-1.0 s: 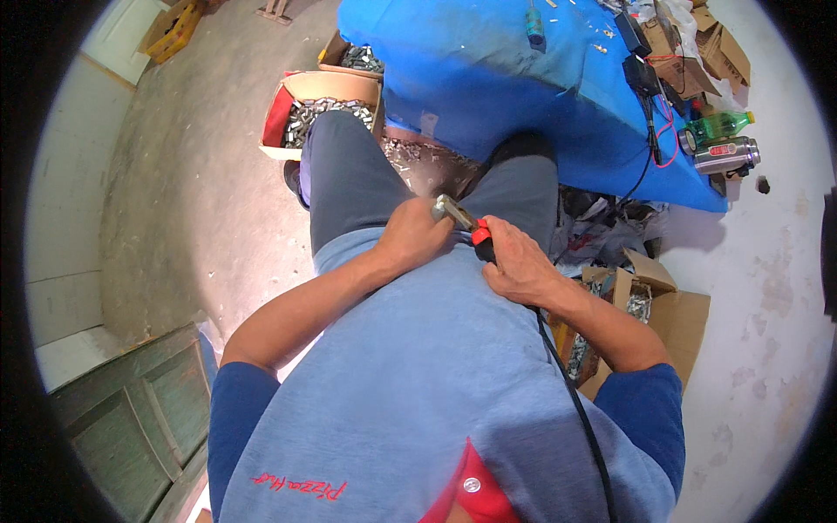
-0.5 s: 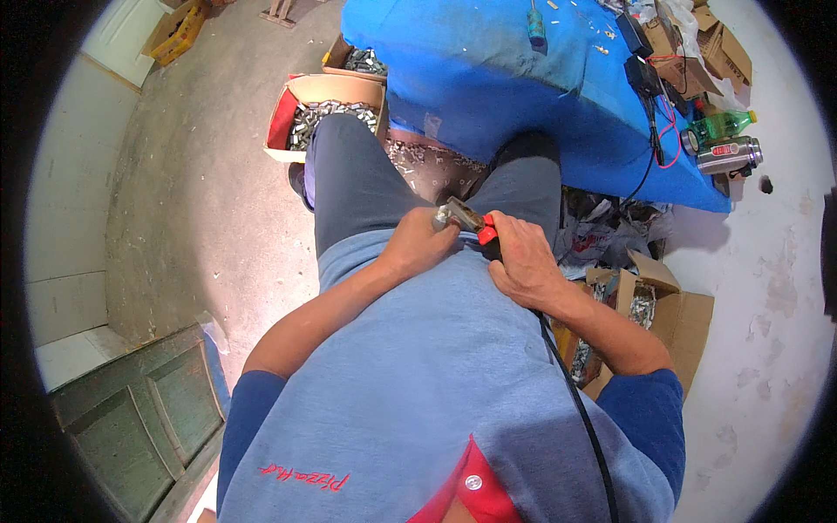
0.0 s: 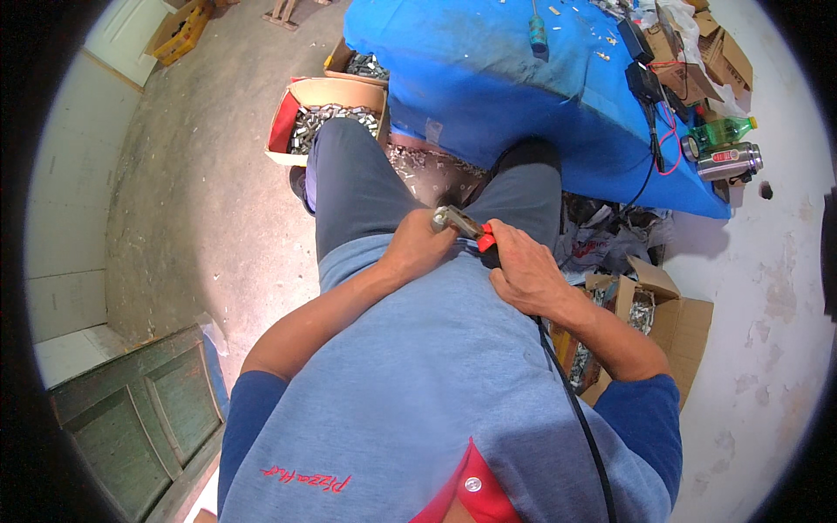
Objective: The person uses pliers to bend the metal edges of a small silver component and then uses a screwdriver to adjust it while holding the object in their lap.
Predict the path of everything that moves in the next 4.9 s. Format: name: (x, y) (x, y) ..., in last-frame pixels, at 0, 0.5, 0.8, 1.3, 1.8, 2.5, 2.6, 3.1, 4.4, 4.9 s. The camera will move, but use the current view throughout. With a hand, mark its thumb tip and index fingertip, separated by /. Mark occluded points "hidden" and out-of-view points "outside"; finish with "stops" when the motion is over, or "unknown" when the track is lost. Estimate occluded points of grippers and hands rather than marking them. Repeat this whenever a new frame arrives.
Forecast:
red and black pliers: (484, 237) (482, 236) (481, 237) (482, 234) (536, 199) (588, 71) (573, 60) stops
small silver metal component: (439, 220) (441, 218) (439, 219) (436, 223) (440, 221) (432, 214) (426, 213) (441, 214) (436, 206) (422, 204)
left hand: (453, 229)/(456, 231) (454, 225)/(451, 231) (453, 227)/(447, 235) (453, 228)/(447, 237) (460, 222)/(444, 239) (447, 208)/(427, 223) (442, 206)/(423, 222) (444, 218)/(434, 218) (447, 209)/(436, 217) (438, 201)/(430, 217)
right hand: (502, 268)/(496, 231) (501, 266)/(495, 224) (500, 265)/(492, 225) (498, 256)/(488, 219) (535, 221)/(525, 199) (583, 62)/(596, 64) (566, 79)/(573, 84) (445, 206)/(442, 207) (443, 199)/(439, 199) (544, 44)/(559, 36)

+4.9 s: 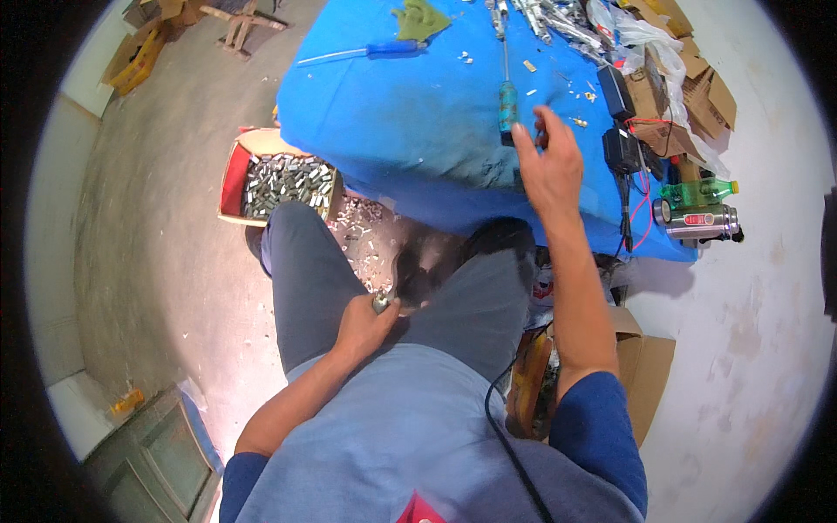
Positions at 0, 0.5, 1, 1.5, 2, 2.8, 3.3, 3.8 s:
small silver metal component: (381, 302) (373, 294) (367, 280) (373, 286) (417, 310) (372, 275) (366, 276) (403, 293)
teal-handled screwdriver: (507, 88) (531, 150) (482, 290) (474, 297) (471, 302) (552, 192) (483, 83) (456, 68)
left hand: (396, 301)/(389, 311) (389, 292)/(386, 310) (392, 277)/(382, 299) (399, 290)/(391, 305) (427, 318)/(425, 306) (391, 277)/(384, 296) (384, 276)/(383, 293) (421, 294)/(422, 290)
right hand: (518, 130)/(537, 115) (567, 201)/(560, 173) (529, 286)/(518, 286) (513, 297)/(506, 294) (506, 300)/(501, 294) (571, 234)/(572, 215) (457, 166)/(464, 150) (388, 272)/(393, 271)

